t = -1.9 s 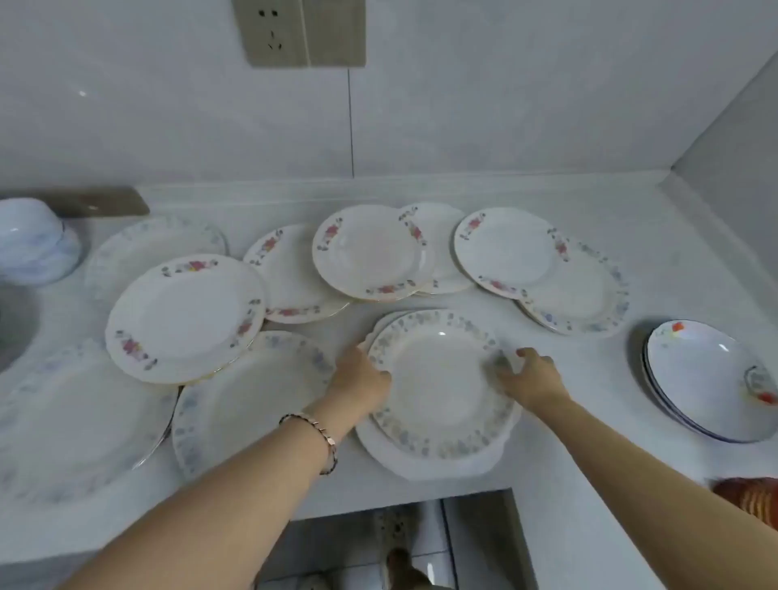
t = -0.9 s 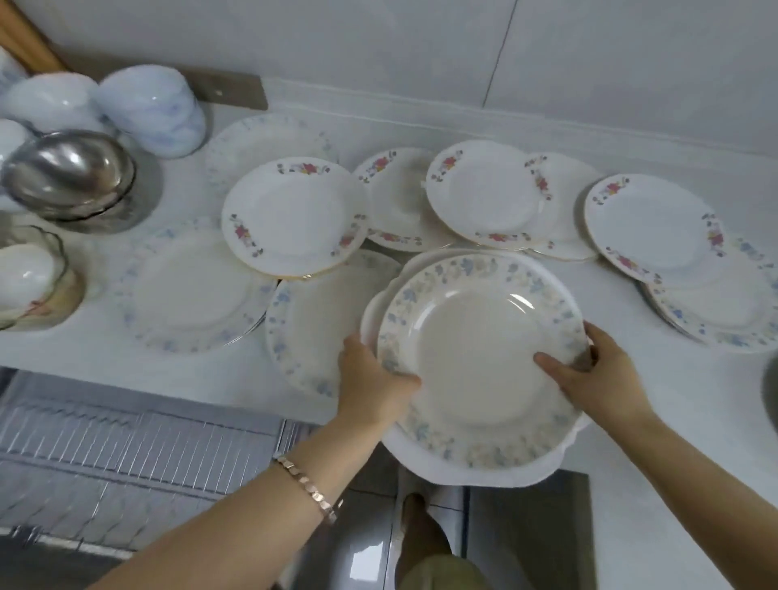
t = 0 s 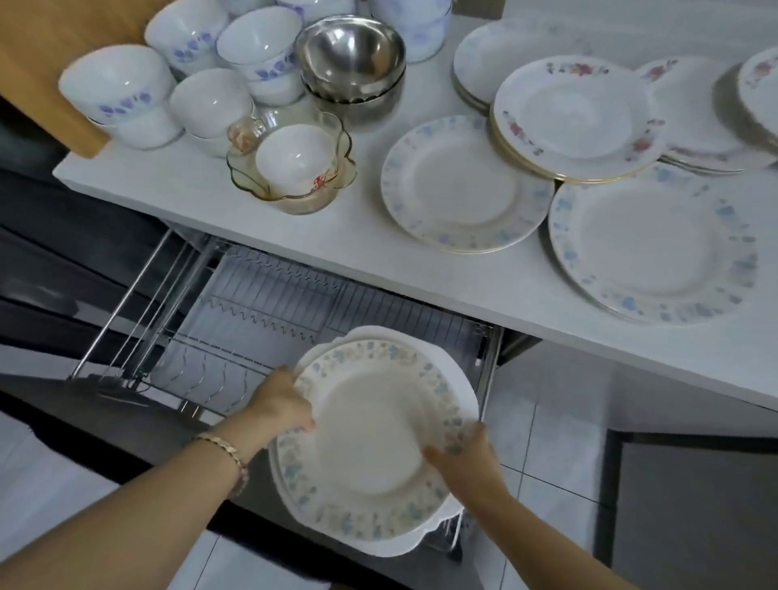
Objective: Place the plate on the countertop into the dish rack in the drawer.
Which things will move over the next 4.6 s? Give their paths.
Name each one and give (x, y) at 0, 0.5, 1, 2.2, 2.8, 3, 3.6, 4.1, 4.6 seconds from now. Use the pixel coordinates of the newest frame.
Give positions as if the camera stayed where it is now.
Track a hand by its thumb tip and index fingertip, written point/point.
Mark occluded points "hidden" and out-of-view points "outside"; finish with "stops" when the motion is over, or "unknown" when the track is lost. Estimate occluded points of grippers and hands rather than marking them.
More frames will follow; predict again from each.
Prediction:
stack of blue floral and white scalloped plates: (372, 439) (400, 367) (409, 363) (435, 357) (435, 357) (435, 357) (435, 357) (435, 357) hidden
large pink floral plate: (579, 118) hidden hidden (579, 122) (580, 137) (561, 186) (392, 420) (401, 372) (414, 364)
left hand: (314, 427)/(306, 390) (356, 349)/(352, 326) (369, 338)/(371, 310) (574, 156)/(530, 143) (534, 190)/(523, 170) (507, 216)/(485, 197) (325, 422)/(328, 407) (359, 367)/(352, 356) (373, 349)/(366, 331)
right hand: (425, 449)/(460, 429) (431, 379)/(458, 371) (451, 369)/(470, 360) (649, 163)/(643, 170) (679, 154)/(674, 137) (681, 200)/(687, 175) (440, 475)/(435, 467) (432, 398)/(441, 404) (443, 391)/(442, 395)

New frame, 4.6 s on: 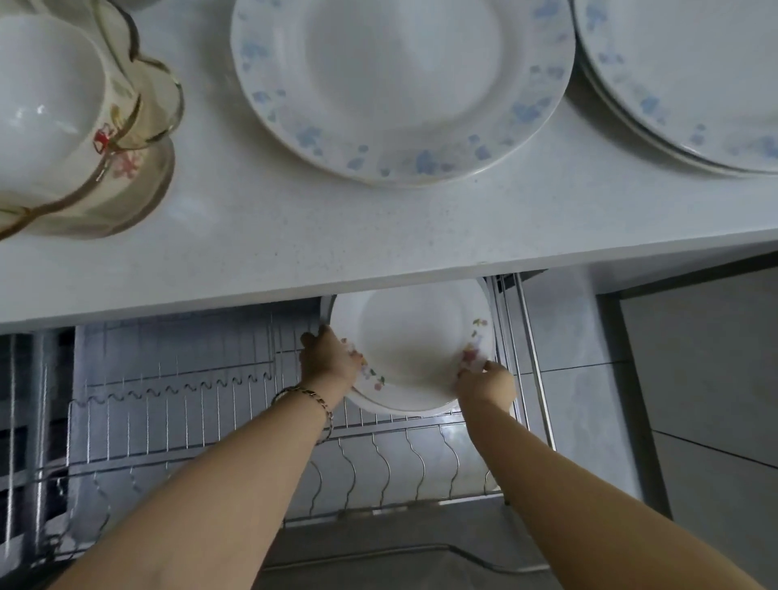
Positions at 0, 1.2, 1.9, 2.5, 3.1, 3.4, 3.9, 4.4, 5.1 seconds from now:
large pink floral plate: (411, 341) (401, 355) (401, 355) (401, 355) hidden hidden hidden hidden hidden
stack of blue floral plates: (693, 67) (693, 67) outside (613, 510) (417, 344) (407, 333) (404, 340) stops
blue floral plate: (402, 58) (402, 58) (402, 58) (402, 58) (402, 58) (402, 58) (402, 58) (406, 36) (531, 361)
left hand: (356, 354)/(334, 334) (511, 303)/(548, 312) (670, 172)/(658, 136) (435, 502)/(441, 439) (346, 366)/(344, 352) (338, 353)/(326, 329) (355, 380)/(354, 358) (314, 103)/(252, 90) (405, 479)/(372, 373)
right hand: (468, 364)/(466, 366) (588, 305)/(556, 308) outside (653, 557)/(687, 535) (470, 373)/(485, 370) (467, 373)/(465, 360) (490, 391)/(471, 357) (520, 23)/(526, 48) (724, 376)/(747, 357)

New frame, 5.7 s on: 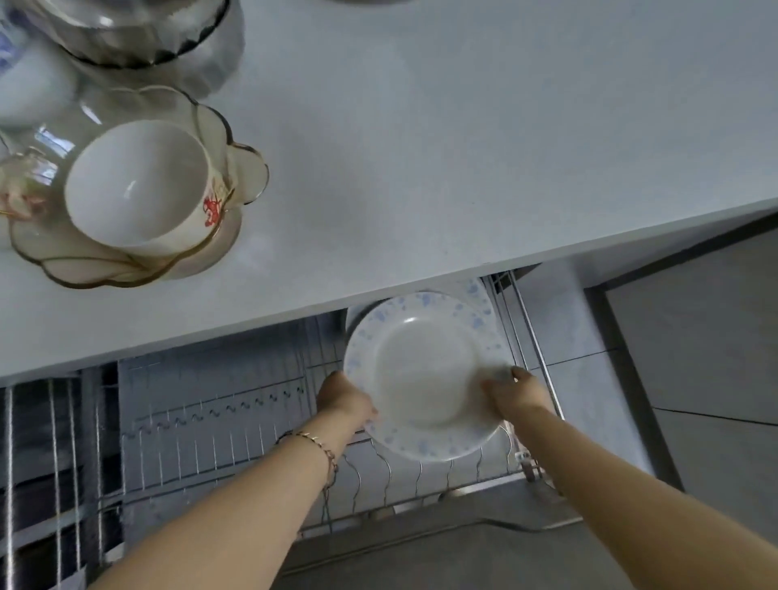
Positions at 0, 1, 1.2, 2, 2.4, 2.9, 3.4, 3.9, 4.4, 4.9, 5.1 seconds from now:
blue floral plate: (427, 375) (452, 336) (452, 336) (452, 336) (452, 336) (452, 336) (452, 336) (452, 336) (452, 336) hidden hidden
pink floral plate: outside outside outside outside outside outside outside outside (542, 409) (440, 341) (440, 334)
left hand: (371, 412)/(361, 393) (448, 373)/(450, 375) (670, 301)/(664, 322) outside outside outside outside outside (442, 465)/(417, 438) (370, 371)/(354, 357) (375, 369)/(345, 342)
right hand: (485, 386)/(502, 370) (554, 368)/(542, 362) outside outside outside outside outside outside (589, 404)/(592, 393) (492, 356)/(492, 352) (501, 368)/(494, 345)

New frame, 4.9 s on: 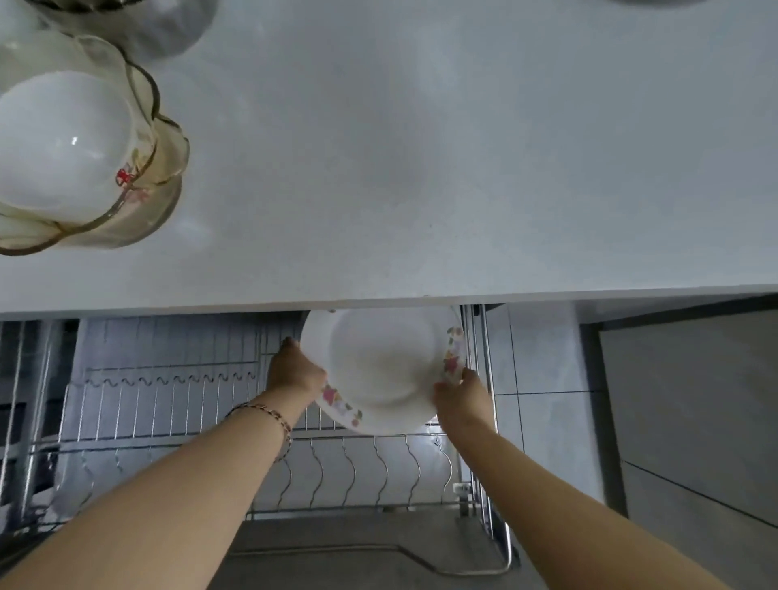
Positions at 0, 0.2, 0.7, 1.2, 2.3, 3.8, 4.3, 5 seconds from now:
pink floral plate: (382, 361) (383, 355) (405, 349) (405, 349) hidden hidden hidden hidden
stack of small blue floral plates: outside outside outside outside outside (424, 506) (382, 376) (384, 342)
left hand: (316, 373)/(305, 354) (323, 371)/(301, 337) (358, 382)/(346, 354) outside outside outside/(323, 541) (315, 414)/(307, 393) (327, 384)/(306, 344)
right hand: (444, 384)/(448, 379) (451, 398)/(452, 372) (457, 410)/(446, 382) outside outside (543, 584)/(551, 569) (430, 434)/(441, 421) (436, 380)/(452, 362)

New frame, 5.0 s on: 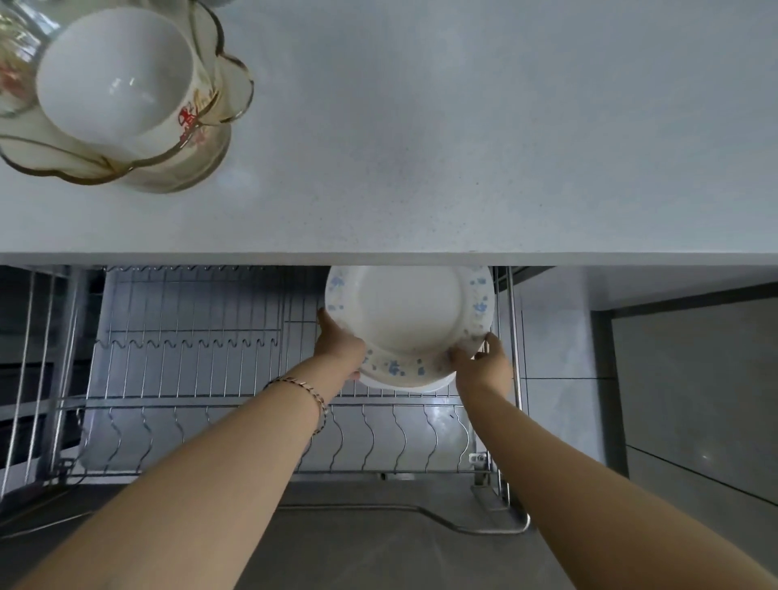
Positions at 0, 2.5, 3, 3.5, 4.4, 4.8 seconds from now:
stack of small blue floral plates: (408, 311) hidden (474, 309) stops
dark-rimmed plates with orange flowers: hidden outside outside (544, 442) (405, 312) (409, 311)
left hand: (353, 350)/(331, 311) outside outside (455, 530)/(463, 464) (358, 339)/(350, 320) (388, 356)/(387, 350)
right hand: (459, 349)/(475, 334) outside outside (621, 466)/(605, 430) (455, 346)/(460, 322) (500, 366)/(493, 353)

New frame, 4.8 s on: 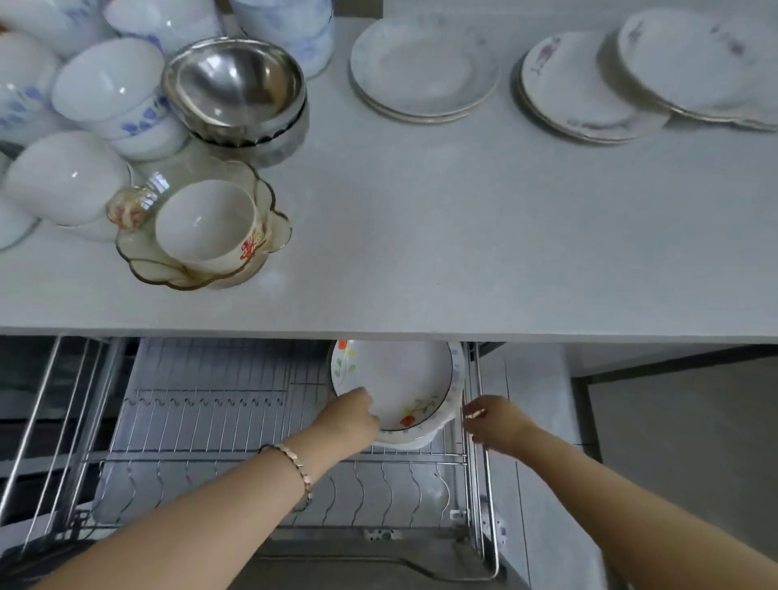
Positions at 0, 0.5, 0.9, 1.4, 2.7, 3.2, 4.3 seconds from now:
pink floral plate: (695, 63) (695, 63) (695, 67) (683, 75) (293, 513) (228, 435) (269, 383)
left hand: (375, 409)/(376, 405) (690, 197)/(721, 198) (717, 96)/(697, 96) (677, 121)/(639, 109) outside/(199, 560) (168, 467)/(149, 446) (212, 405)/(213, 384)
right hand: (467, 420)/(463, 410) (747, 204)/(723, 212) (776, 92)/(749, 116) (771, 102)/(757, 98) (380, 562)/(376, 526) (273, 468)/(280, 460) (292, 435)/(295, 433)

